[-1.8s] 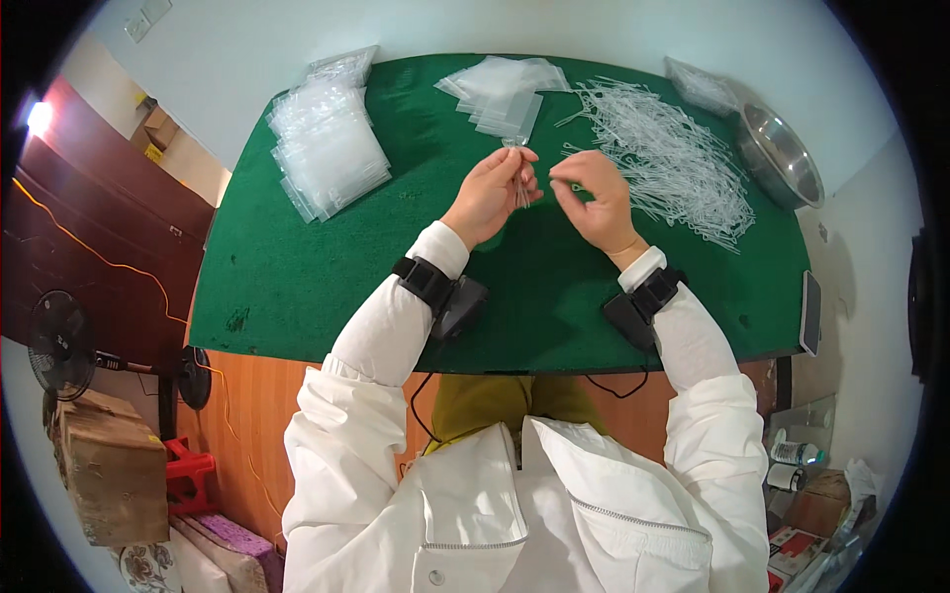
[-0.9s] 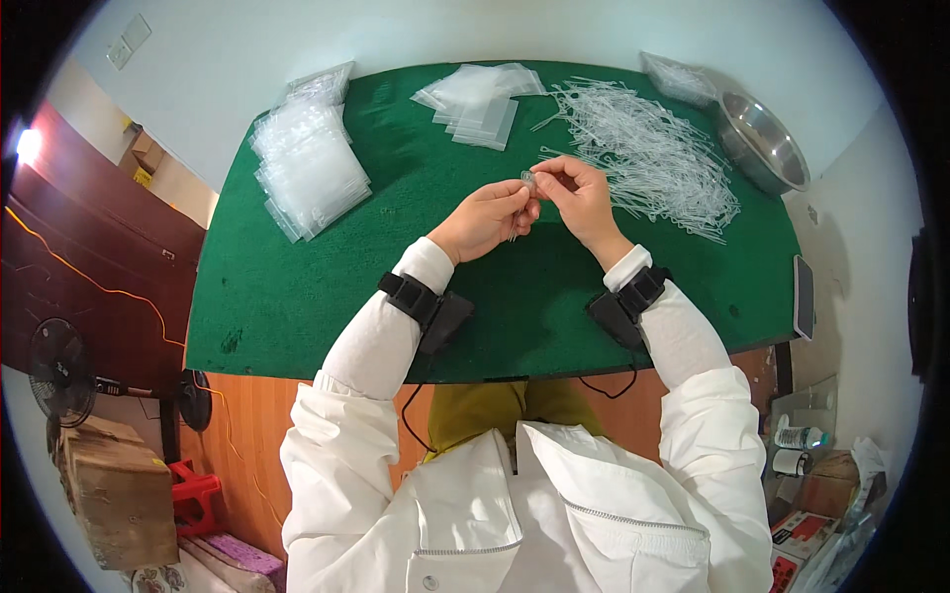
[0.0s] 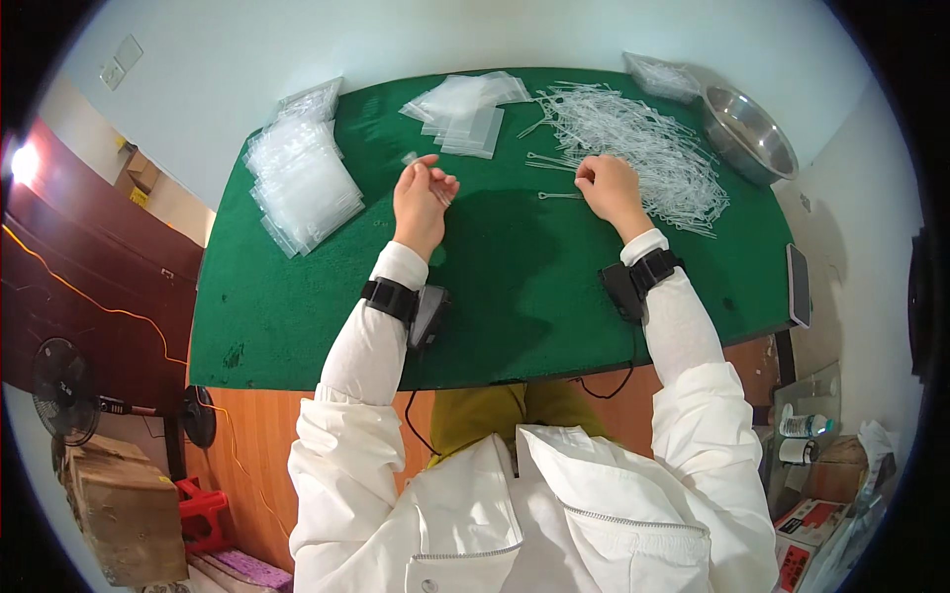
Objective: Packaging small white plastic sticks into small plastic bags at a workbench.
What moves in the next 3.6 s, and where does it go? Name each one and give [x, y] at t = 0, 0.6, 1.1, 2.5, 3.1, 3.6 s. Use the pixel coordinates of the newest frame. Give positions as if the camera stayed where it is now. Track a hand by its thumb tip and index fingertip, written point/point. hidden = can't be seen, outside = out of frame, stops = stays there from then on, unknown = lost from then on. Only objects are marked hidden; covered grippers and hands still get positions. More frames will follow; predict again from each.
bundle of white plastic sticks: [422, 170] [424, 176] [485, 189] [420, 178] [483, 184] [498, 188]
white plastic stick with loop: [561, 196] [564, 194] [501, 181] hidden hidden hidden
white plastic stick with loop: hidden hidden [613, 206] [566, 191] [501, 183] hidden
left hand: [420, 160]/[437, 156] [419, 162]/[436, 159] [480, 173]/[500, 174] [410, 161]/[424, 157] [480, 171]/[497, 171] [499, 181]/[514, 181]
right hand: [582, 180]/[585, 178] [582, 195]/[589, 193] [515, 192]/[521, 197] [576, 199]/[586, 194] [510, 198]/[505, 203] [507, 199]/[500, 202]

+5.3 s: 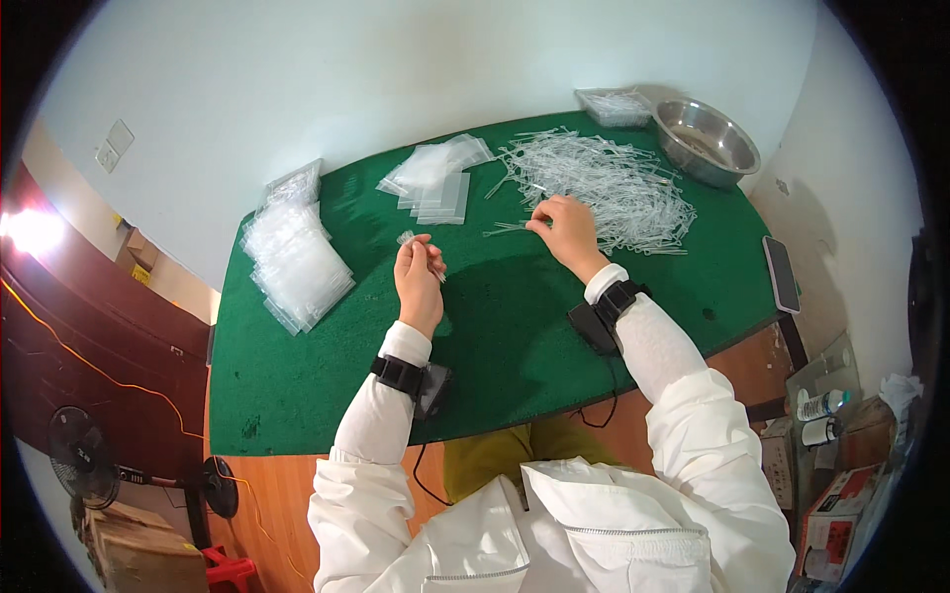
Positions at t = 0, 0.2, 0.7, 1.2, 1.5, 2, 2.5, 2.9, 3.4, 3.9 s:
bundle of white plastic sticks: [423, 255] [424, 256] [424, 256] [421, 257] [425, 253] [453, 249] [459, 255] [399, 253] stops
white plastic stick with loop: [508, 230] [509, 229] [519, 226] [522, 225] [532, 212] [466, 253] hidden hidden hidden hidden
white plastic stick with loop: [514, 224] [514, 224] [514, 224] [514, 224] [514, 224] [514, 224] [514, 224] [525, 213] [525, 216] [515, 201]
left hand: [415, 240]/[427, 238] [417, 240]/[428, 237] [414, 240]/[428, 238] [410, 240]/[425, 238] [417, 239]/[434, 237] [447, 239]/[466, 242] [453, 244]/[470, 249] [392, 238]/[406, 240] [395, 241]/[408, 242] [397, 240]/[410, 233]
right hand: [533, 224]/[540, 223] [531, 218]/[536, 216] [538, 208]/[534, 199] [543, 216]/[545, 213] [541, 215]/[544, 209] [477, 265]/[479, 268] [473, 270]/[477, 274] [528, 220]/[535, 220] [541, 221]/[550, 221] [532, 212]/[541, 214]

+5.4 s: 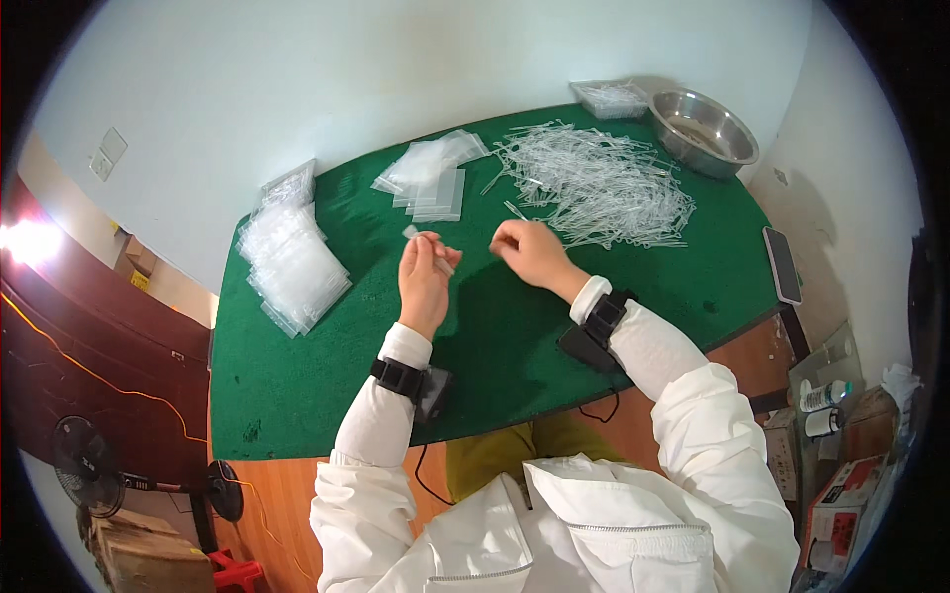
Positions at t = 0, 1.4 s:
right hand: [492, 246]/[499, 249] [526, 218]/[532, 217]

